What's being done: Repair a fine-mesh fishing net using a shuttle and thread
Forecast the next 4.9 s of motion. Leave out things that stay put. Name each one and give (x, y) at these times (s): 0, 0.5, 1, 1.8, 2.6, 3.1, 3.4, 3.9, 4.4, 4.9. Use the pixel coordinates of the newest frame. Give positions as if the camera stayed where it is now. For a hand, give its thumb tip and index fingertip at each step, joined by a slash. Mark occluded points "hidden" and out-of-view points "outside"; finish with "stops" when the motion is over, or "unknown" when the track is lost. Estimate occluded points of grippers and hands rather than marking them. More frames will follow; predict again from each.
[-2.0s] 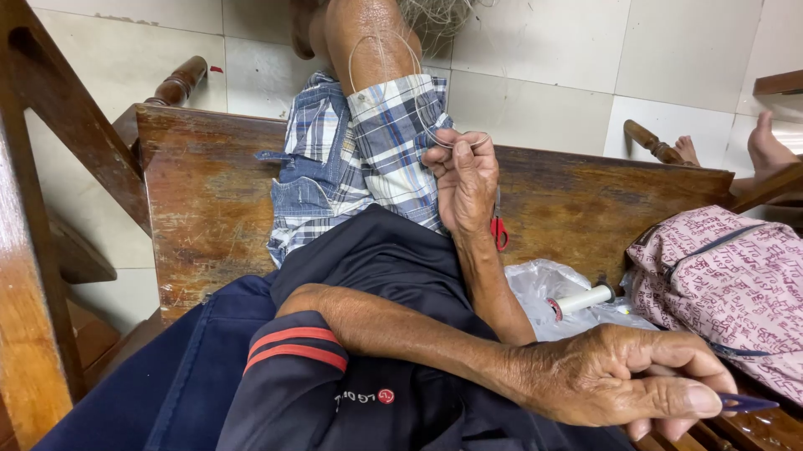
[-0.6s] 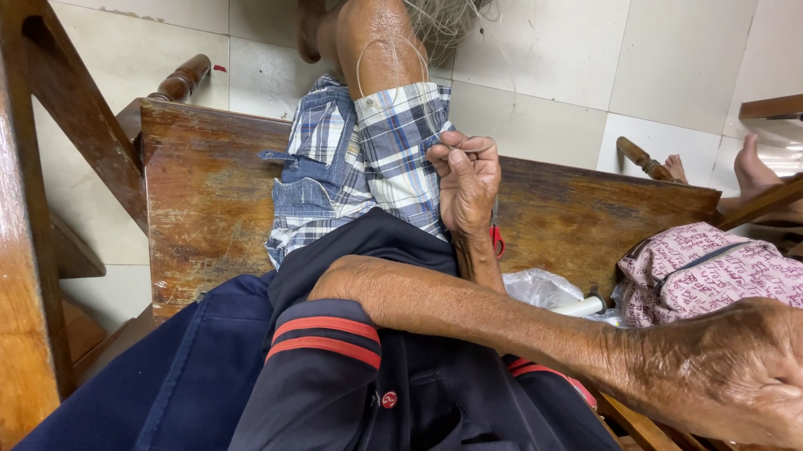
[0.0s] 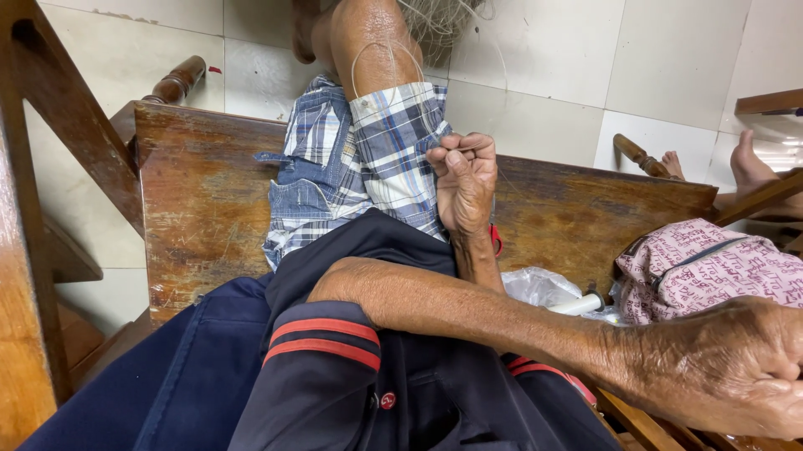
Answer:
blue plastic netting shuttle: hidden hidden hidden (424, 322) (296, 289) (283, 266) (293, 247) (214, 216) (172, 222) (136, 261)
fine-mesh fishing net with pale edge cord: (439, 138) (445, 146) (451, 143) (457, 147) (456, 152) (460, 154) (459, 155) (461, 157) stops
left hand: (439, 372)/(458, 367) (485, 341)/(507, 333) (709, 374)/(737, 348) (409, 328)/(438, 321) (292, 294)/(313, 285) (276, 268)/(298, 260) (281, 247)/(304, 241) (190, 211)/(213, 204) (139, 214)/(172, 210) (102, 259)/(128, 246)
right hand: (451, 150)/(466, 140) (477, 153)/(470, 145) (480, 148)/(477, 144) (482, 150)/(478, 146) (492, 148)/(475, 147) (500, 155)/(477, 149) (497, 148)/(477, 152) (499, 147)/(479, 143) (492, 150)/(478, 145) (497, 150)/(480, 150)

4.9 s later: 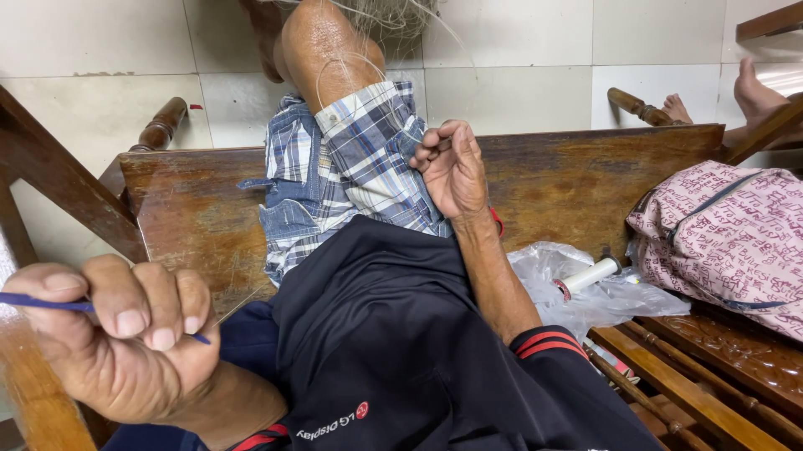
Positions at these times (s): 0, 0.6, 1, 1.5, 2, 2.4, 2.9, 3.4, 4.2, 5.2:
blue plastic netting shuttle: (82, 307) (68, 304) (72, 300) (63, 298) (31, 295) (29, 294) (19, 317) (23, 334) (137, 285) hidden
left hand: (47, 310)/(69, 294) (20, 311)/(56, 298) (26, 309)/(60, 290) (18, 308)/(53, 290) outside/(24, 282) outside/(22, 282) (9, 311)/(29, 279) (26, 306)/(44, 278) (12, 273)/(26, 253) (358, 112)/(380, 96)
right hand: (459, 130)/(442, 133) (454, 130)/(441, 126) (451, 133)/(442, 123) (447, 136)/(441, 119) (444, 137)/(441, 120) (439, 135)/(436, 117) (435, 134)/(435, 122) (434, 133)/(436, 123) (434, 137)/(437, 127) (455, 139)/(461, 128)

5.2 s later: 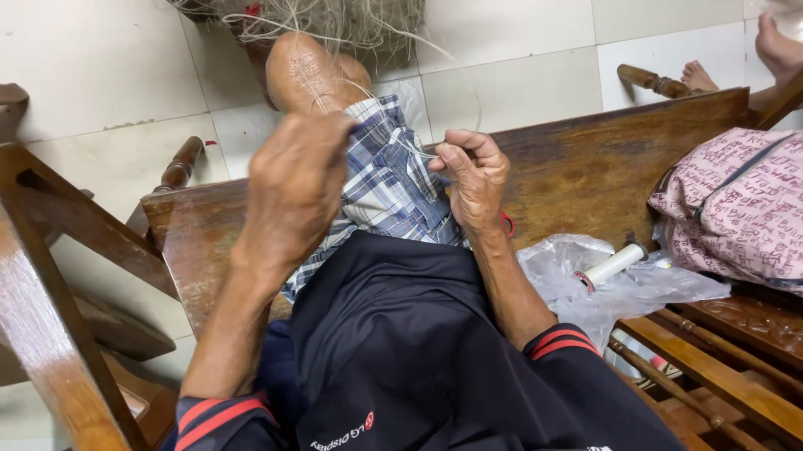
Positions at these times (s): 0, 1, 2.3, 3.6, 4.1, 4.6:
blue plastic netting shuttle: hidden hidden (438, 145) (437, 223) (518, 320) (506, 297)
fine-mesh fishing net with pale edge cord: (429, 153) (433, 146) (431, 150) (398, 178) (405, 168) (412, 165)
left hand: (332, 140)/(350, 123) (428, 119)/(415, 128) (430, 141)/(431, 130) (460, 239)/(474, 231) (510, 323)/(528, 311) (515, 293)/(528, 291)
right hand: (444, 148)/(450, 136) (441, 151)/(449, 142) (431, 156)/(439, 142) (406, 173)/(413, 161) (415, 164)/(421, 154) (426, 163)/(430, 150)

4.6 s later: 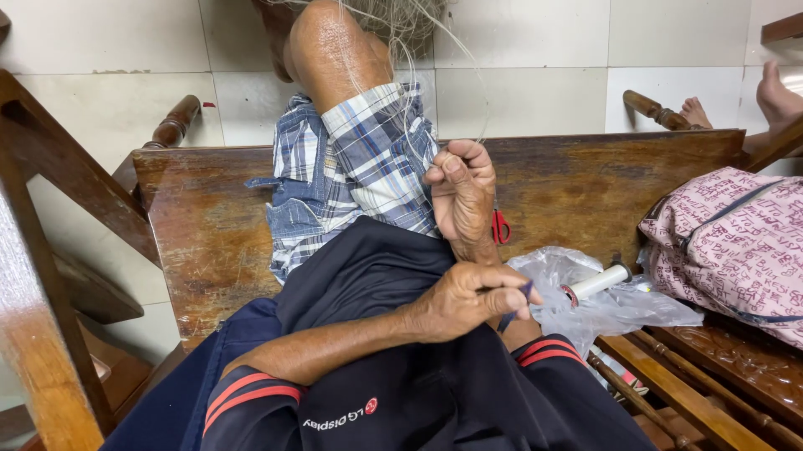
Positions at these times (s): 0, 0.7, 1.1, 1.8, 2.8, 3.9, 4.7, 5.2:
blue plastic netting shuttle: (517, 304) (436, 210) (417, 166) (445, 131) (488, 270) (428, 255) (443, 314) (447, 321)
left hand: (527, 301)/(539, 301) (433, 220)/(442, 211) (413, 169)/(419, 154) (446, 147)/(447, 107) (519, 293)/(523, 283) (434, 253)/(440, 240) (486, 307)/(488, 313) (494, 306)/(490, 312)
right hand: (447, 159)/(453, 147) (464, 149)/(469, 136) (456, 154)/(462, 142) (447, 158)/(452, 148) stops

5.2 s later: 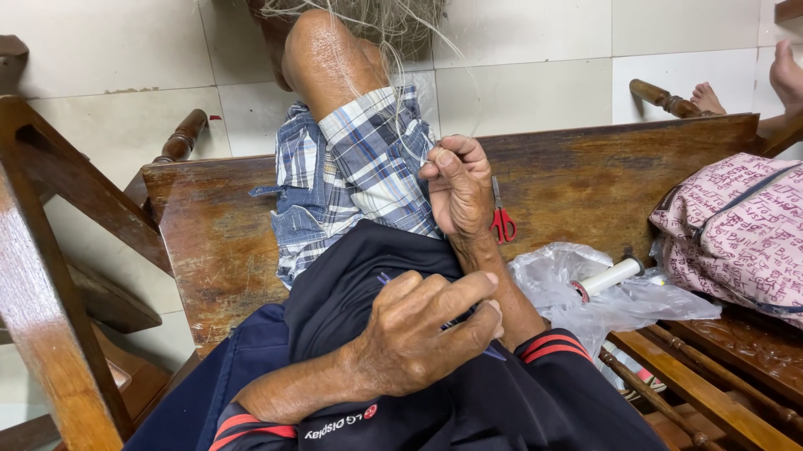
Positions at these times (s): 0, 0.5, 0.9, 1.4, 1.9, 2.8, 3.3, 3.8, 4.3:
blue plastic netting shuttle: (444, 321) (445, 322) (445, 321) (439, 313) (429, 300) (420, 288) (406, 295) (366, 265) (347, 225)
left hand: (491, 304)/(488, 310) (499, 329)/(498, 325) (494, 326)/(498, 325) (492, 327)/(494, 326) (478, 304)/(471, 310) (451, 290)/(455, 283) (426, 276)/(434, 266) (387, 249)/(397, 240) (351, 235)/(366, 217)
right hand: (440, 155)/(446, 144) (433, 153)/(439, 141) (425, 150)/(431, 139) (427, 149)/(435, 140) (437, 144)/(445, 133) stops

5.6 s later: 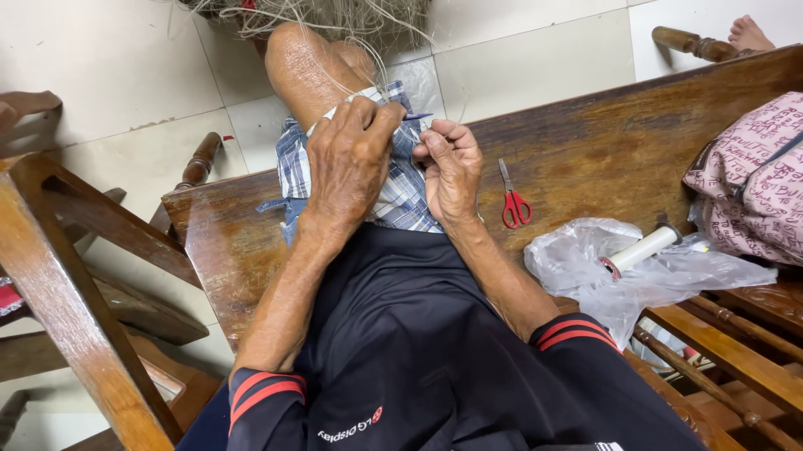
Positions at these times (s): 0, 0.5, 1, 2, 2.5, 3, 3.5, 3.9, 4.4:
blue plastic netting shuttle: (409, 118) (395, 127) (393, 127) (391, 129) (373, 124) (366, 124) (388, 126) (371, 123) (368, 123)
fine-mesh fishing net with pale edge cord: (423, 133) (421, 132) (421, 131) (414, 143) (408, 151) (408, 147) (413, 146) (411, 136) (410, 140)
left hand: (390, 120)/(400, 116) (381, 132)/(386, 124) (379, 130)/(386, 124) (410, 124)/(409, 121) (395, 119)/(398, 124) (387, 117)/(394, 120) (409, 122)/(408, 123) (395, 117)/(395, 120) (392, 119)/(392, 122)
right hand: (431, 134)/(436, 124) (429, 134)/(433, 123) (429, 134)/(434, 125) (420, 151)/(426, 142) (422, 151)/(428, 142) (423, 150)/(429, 140) (425, 150)/(431, 139) (422, 141)/(427, 127) (425, 139)/(430, 121)

